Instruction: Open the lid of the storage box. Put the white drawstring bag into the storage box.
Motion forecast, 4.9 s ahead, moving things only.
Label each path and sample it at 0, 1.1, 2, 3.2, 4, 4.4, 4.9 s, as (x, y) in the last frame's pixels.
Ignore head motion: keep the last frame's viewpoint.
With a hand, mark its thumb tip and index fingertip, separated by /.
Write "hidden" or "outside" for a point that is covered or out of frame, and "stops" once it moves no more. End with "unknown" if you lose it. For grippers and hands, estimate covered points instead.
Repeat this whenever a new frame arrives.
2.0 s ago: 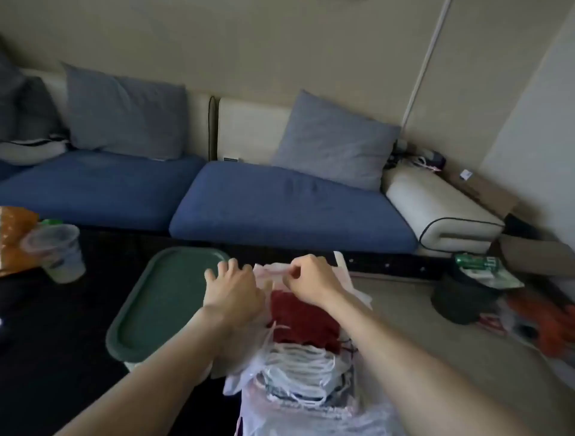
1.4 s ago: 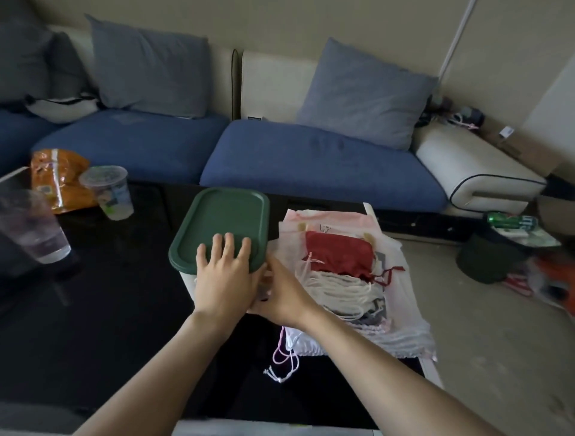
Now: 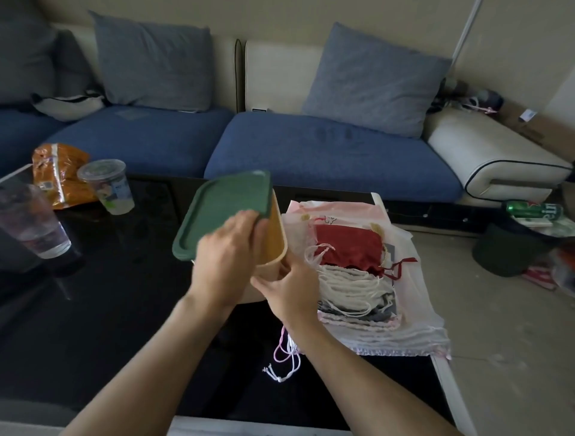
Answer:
green plastic box lid: (223, 212) (138, 270) (151, 264) stops
sheer white drawstring bag with small beads: (285, 269) (285, 269) (285, 269) (300, 292) (313, 325) (314, 318) (298, 336)
left hand: (262, 221)/(256, 228) (177, 222)/(173, 207) (320, 273)/(322, 252) (287, 255)/(293, 261) (337, 297)/(327, 307) (321, 317)/(327, 287) (308, 272)/(311, 294)
right hand: (247, 273)/(266, 260) (233, 270)/(263, 241) (364, 281)/(349, 272) (322, 261)/(319, 264) (346, 239)/(340, 251) (353, 238)/(343, 252) (352, 240)/(345, 255)

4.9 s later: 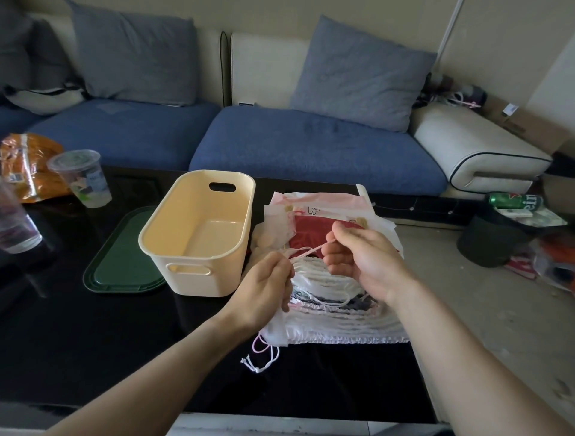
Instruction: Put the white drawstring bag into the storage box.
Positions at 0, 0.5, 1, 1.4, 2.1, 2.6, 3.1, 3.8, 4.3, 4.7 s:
sheer white drawstring bag with small beads: (276, 324) (276, 325) (276, 328) (277, 331) (273, 326) (288, 310) (293, 299) stops
left hand: (285, 259)/(288, 281) (290, 270)/(290, 284) (280, 296)/(302, 274) (273, 294)/(290, 283) (276, 286)/(275, 296) (288, 263)/(291, 259) (293, 252)/(286, 254) (284, 256)/(278, 276) (281, 262)/(278, 278) (280, 260)/(284, 273)
right hand: (331, 225)/(324, 241) (315, 308)/(314, 311) (295, 304)/(300, 308) (277, 272)/(288, 275) (277, 276)/(289, 278) (286, 258)/(285, 269) (282, 255)/(276, 268) (288, 257)/(290, 252) (284, 263)/(286, 256) (287, 256)/(285, 261)

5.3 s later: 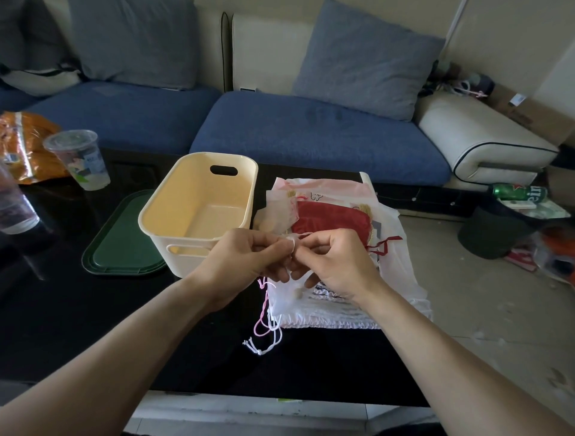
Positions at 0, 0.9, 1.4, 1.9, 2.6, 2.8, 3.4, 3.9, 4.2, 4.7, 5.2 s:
sheer white drawstring bag with small beads: (295, 288) (297, 283) (298, 283) (296, 283) (299, 283) (305, 274) (299, 278) (296, 288) (294, 290) (288, 290) (281, 284)
left hand: (290, 244)/(295, 257) (287, 243)/(290, 256) (288, 242)/(294, 260) (293, 240)/(296, 257) (295, 246)/(297, 266) (292, 244)/(297, 252) (290, 242)/(295, 246) (292, 248)/(289, 255) (303, 258)/(301, 258) (290, 263)/(291, 261) (291, 264)/(291, 261)
right hand: (293, 249)/(290, 255) (297, 244)/(294, 246) (295, 248)/(293, 250) (294, 243)/(292, 247) (297, 246)/(297, 255) (302, 240)/(303, 236) (300, 234)/(296, 235) (301, 252)/(305, 268) (308, 246)/(308, 266) (293, 246)/(295, 268) (301, 263)/(302, 263)

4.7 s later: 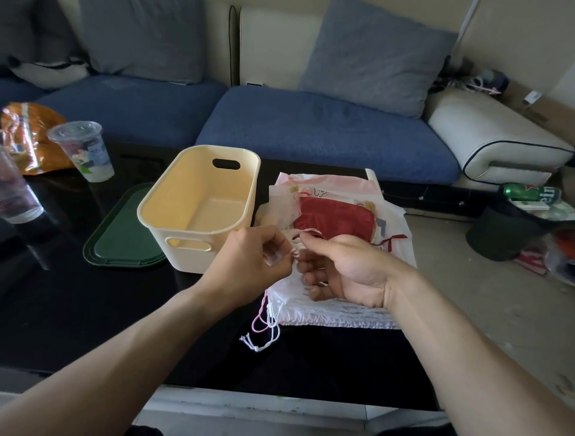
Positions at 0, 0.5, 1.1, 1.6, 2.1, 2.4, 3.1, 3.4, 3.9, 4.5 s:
sheer white drawstring bag with small beads: (286, 286) (279, 280) (268, 296) (271, 292) (285, 240) (219, 177) (199, 220) stops
sheer white drawstring bag with dark contents: hidden hidden hidden hidden hidden (267, 252) (267, 252) (276, 240) (294, 232) (292, 274)
left hand: (289, 259)/(289, 257) (289, 260)/(290, 256) (285, 261)/(300, 256) (296, 248)/(294, 273) (273, 212)/(275, 205) (187, 151)/(199, 138) (270, 201)/(283, 196) (275, 254)/(278, 243) (289, 212)/(293, 230) (306, 239)/(303, 242)
right hand: (291, 241)/(293, 263) (300, 259)/(301, 259) (310, 244)/(304, 242) (322, 217)/(323, 213) (300, 229)/(309, 203) (327, 207)/(328, 200) (317, 231)/(313, 228) (322, 238)/(319, 235) (310, 224)/(313, 192) (337, 196)/(329, 225)

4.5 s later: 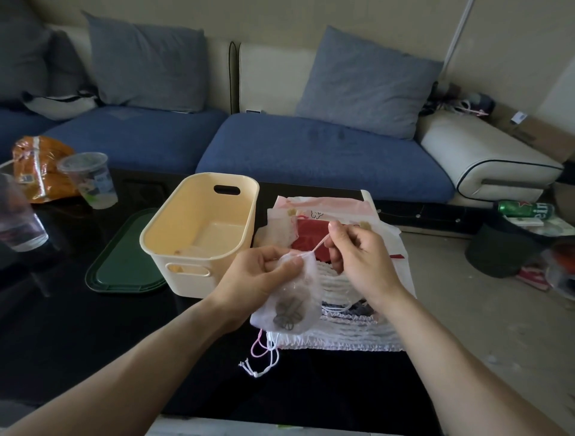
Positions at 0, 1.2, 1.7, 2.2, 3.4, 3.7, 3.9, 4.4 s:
sheer white drawstring bag with dark contents: (289, 298) (279, 307) (272, 305) (257, 319) (274, 304) (281, 310) (276, 306) (266, 299)
left hand: (302, 263)/(300, 265) (276, 261)/(289, 267) (267, 268)/(276, 253) (260, 276)/(266, 272) (276, 264)/(278, 264) (277, 264)/(281, 268) (278, 261)/(279, 259) (277, 259)/(283, 245)
right hand: (332, 221)/(325, 249) (299, 260)/(305, 273) (284, 296)/(286, 295) (267, 270)/(268, 273) (277, 264)/(275, 255) (280, 264)/(278, 253) (281, 258)/(280, 250) (278, 263)/(278, 258)

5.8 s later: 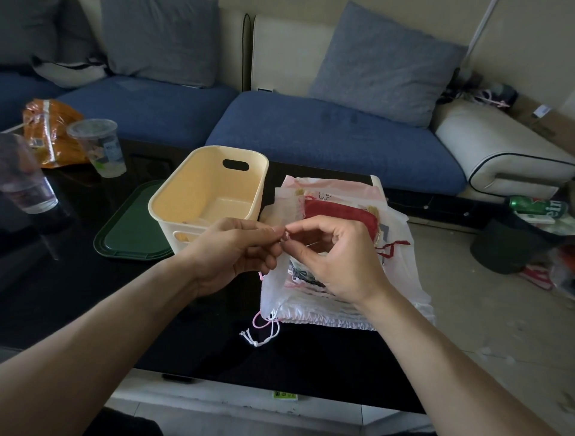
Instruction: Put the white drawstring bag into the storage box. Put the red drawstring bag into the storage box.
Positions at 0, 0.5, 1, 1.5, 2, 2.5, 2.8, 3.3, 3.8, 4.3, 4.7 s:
sheer white drawstring bag with dark contents: (274, 286) (273, 273) (277, 290) (281, 296) (287, 277) (227, 160) (209, 210) (216, 215) stops
sheer bag with red drawstring: (282, 208) (282, 208) (282, 208) (282, 208) (282, 208) (282, 208) (282, 208) (282, 208) (293, 201) (324, 213) (294, 273)
left hand: (282, 234)/(288, 248) (286, 233)/(281, 249) (296, 241)/(307, 255) (301, 247)/(306, 261) (262, 211)/(265, 218) (193, 144)/(196, 133) (198, 198)/(203, 181) (272, 191)/(287, 183) (285, 213)/(287, 220) (299, 204)/(303, 213) (302, 236)/(288, 232)
right hand: (286, 242)/(285, 227) (302, 231)/(296, 229) (316, 223)/(311, 220) (309, 210)/(304, 205) (275, 276)/(272, 257) (320, 226)/(314, 234) (315, 231)/(310, 235) (326, 230)/(325, 230) (333, 248)/(332, 252) (343, 203)/(338, 222) (306, 221)/(298, 255)

